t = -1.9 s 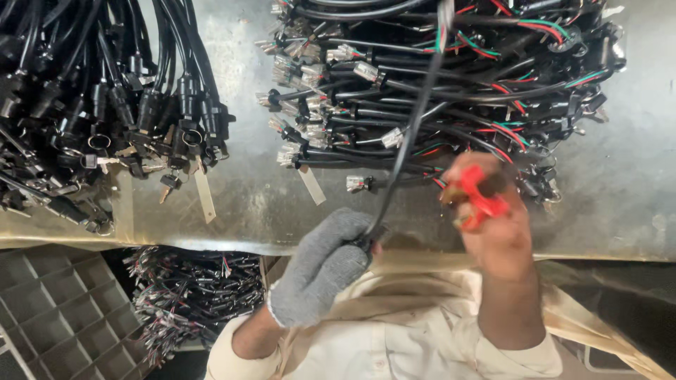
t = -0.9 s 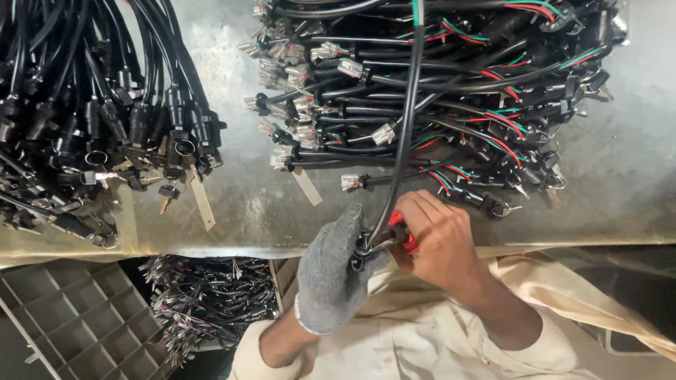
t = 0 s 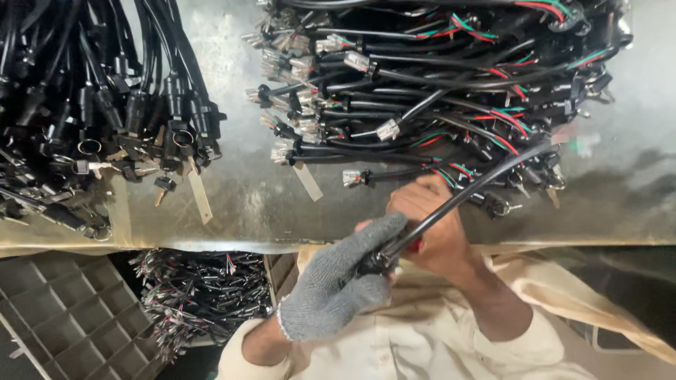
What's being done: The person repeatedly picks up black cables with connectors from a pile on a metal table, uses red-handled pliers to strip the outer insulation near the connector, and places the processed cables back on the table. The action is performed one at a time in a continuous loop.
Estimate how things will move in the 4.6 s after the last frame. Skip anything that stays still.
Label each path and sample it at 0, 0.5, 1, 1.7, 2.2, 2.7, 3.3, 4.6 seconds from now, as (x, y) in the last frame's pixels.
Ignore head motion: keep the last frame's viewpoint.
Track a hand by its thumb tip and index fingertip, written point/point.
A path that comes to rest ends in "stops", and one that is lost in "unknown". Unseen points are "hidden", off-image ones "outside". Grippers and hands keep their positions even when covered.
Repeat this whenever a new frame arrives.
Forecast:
red-handled pliers: (412, 241) (379, 215) (408, 214) stops
black ignition switch cable: (454, 201) (90, 81) (99, 88) stops
black ignition switch cable: hidden hidden hidden outside (365, 270) (335, 228) (519, 282) (311, 203)
left hand: (385, 283)/(389, 219) (174, 191)/(128, 147) (400, 218)/(398, 177) (495, 266)/(497, 217) (316, 203)/(350, 170) (329, 228)/(364, 235) (451, 285)/(452, 263) (400, 239)/(387, 204)
right hand: (378, 241)/(395, 221) (360, 235)/(381, 188) (448, 102)/(467, 71) outside/(620, 231) (405, 286)/(411, 266) (427, 247)/(430, 204) outside (421, 241)/(405, 203)

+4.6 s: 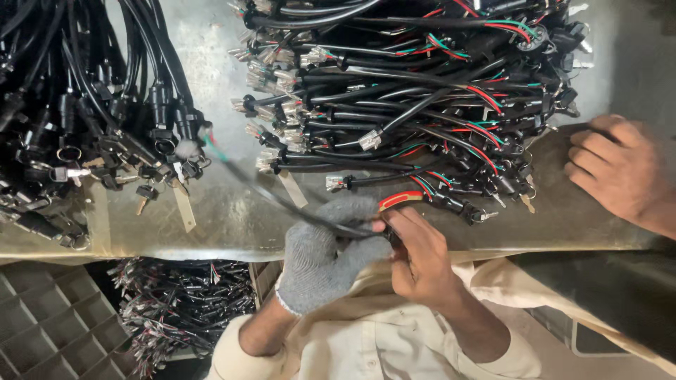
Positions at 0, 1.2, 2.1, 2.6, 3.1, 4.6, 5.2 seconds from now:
red-handled pliers: (393, 203) hidden (379, 242) (371, 244) (380, 244) (361, 214) (361, 214)
black ignition switch cable: (296, 211) (341, 161) (403, 166) (380, 165) (390, 159) hidden hidden
black ignition switch cable: hidden hidden hidden hidden hidden (464, 20) (475, 193)
left hand: (383, 247)/(370, 213) (367, 254)/(373, 212) (332, 255)/(336, 214) (365, 268)/(332, 213) (342, 259)/(337, 225) (369, 226)/(358, 182) (396, 251)/(401, 218)
right hand: (404, 248)/(388, 211) (394, 250)/(397, 207) (377, 232)/(374, 211) (370, 243)/(371, 219) (375, 236)/(395, 231) (550, 72)/(558, 60) (505, 186)/(473, 182)

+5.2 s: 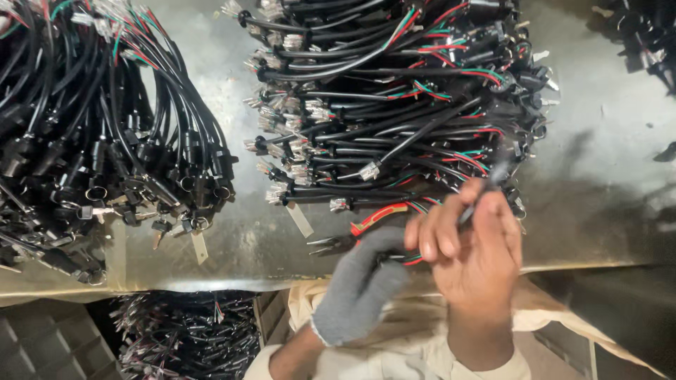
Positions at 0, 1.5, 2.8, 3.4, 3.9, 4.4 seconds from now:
black ignition switch cable: (465, 216) (486, 308) (291, 269) (304, 258) (262, 272) (307, 185)
left hand: (397, 274)/(401, 243) (448, 317)/(452, 305) (377, 271)/(352, 226) (388, 293)/(393, 251) (386, 302)/(387, 290) (327, 255)/(338, 228)
right hand: (490, 209)/(462, 206) (556, 292)/(524, 324) (403, 265)/(379, 236) (395, 292)/(376, 275) (394, 298)/(375, 279) (358, 282)/(372, 224)

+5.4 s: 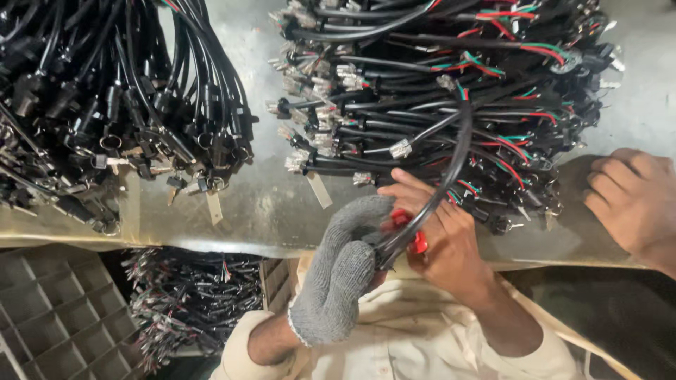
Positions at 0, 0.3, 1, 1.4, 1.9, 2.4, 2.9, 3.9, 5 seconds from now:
red-handled pliers: (408, 230) (409, 230) (409, 245) (398, 250) (398, 228) (407, 200) stops
black ignition switch cable: (449, 177) (447, 172) (409, 147) (412, 135) (435, 171) hidden hidden hidden hidden
black ignition switch cable: hidden hidden hidden hidden hidden hidden outside (343, 217) (388, 164)
left hand: (365, 253)/(373, 211) (368, 268)/(369, 207) (383, 260)/(372, 225) (362, 255)/(358, 210) (365, 279)/(363, 226) (301, 181)/(269, 156) (373, 212)/(358, 168) (384, 241)/(402, 229) (394, 249)/(413, 227)
right hand: (410, 234)/(400, 211) (381, 228)/(401, 218) (410, 250)/(415, 231) (387, 251)/(396, 227) (379, 229)/(393, 211) (435, 118)/(434, 94) (449, 19)/(461, 51) (567, 198)/(577, 181) (583, 170)/(583, 140)

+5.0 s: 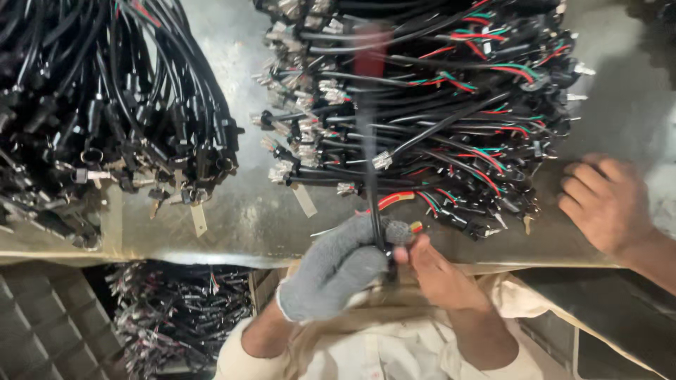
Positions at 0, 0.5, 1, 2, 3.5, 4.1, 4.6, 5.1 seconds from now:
red-handled pliers: (391, 209) (391, 209) (391, 209) (391, 209) (394, 253) (397, 250) (394, 241) (365, 225)
black ignition switch cable: (371, 174) (286, 262) (302, 203) (367, 155) (428, 172) (437, 168) (439, 224) (218, 244)
left hand: (375, 258)/(395, 236) (389, 259)/(354, 209) (392, 253)/(374, 205) (389, 255)/(388, 209) (372, 279)/(355, 222) (361, 266)/(355, 229) (371, 304)/(382, 242) (234, 240)/(202, 197)
right hand: (554, 178)/(553, 149) (412, 249)/(402, 225) (398, 250)/(390, 242) (408, 245)/(410, 230) (569, 210)/(561, 194) (388, 245)/(401, 236) (378, 255)/(386, 228) (347, 249)/(367, 203)

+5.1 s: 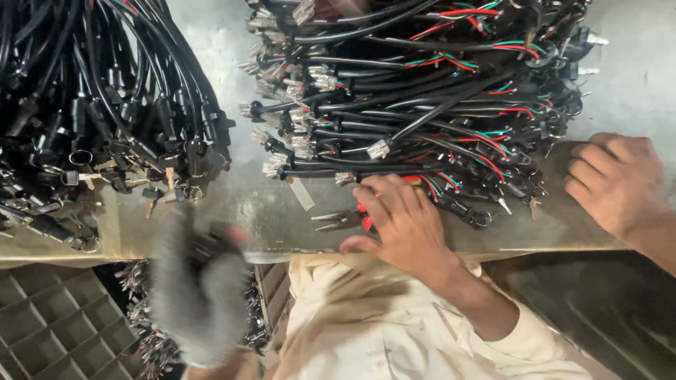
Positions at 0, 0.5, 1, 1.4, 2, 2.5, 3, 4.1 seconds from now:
red-handled pliers: (361, 217) (380, 208) stops
black ignition switch cable: hidden hidden (562, 255) (457, 278) (344, 219) (495, 305) (275, 250) (278, 233)
left hand: (228, 238)/(192, 195) (367, 221)/(353, 178) (479, 280)/(493, 247) (435, 256)/(420, 205) (379, 249)/(391, 221) (427, 302)/(451, 285) (365, 234)/(358, 218) (375, 251)/(368, 224)
right hand: (348, 239)/(366, 192) (555, 55)/(571, 26) outside/(640, 247) (489, 338)/(456, 316) (578, 175)/(580, 156) (580, 182)/(577, 171) (535, 178)/(531, 153) (396, 238)/(383, 221)

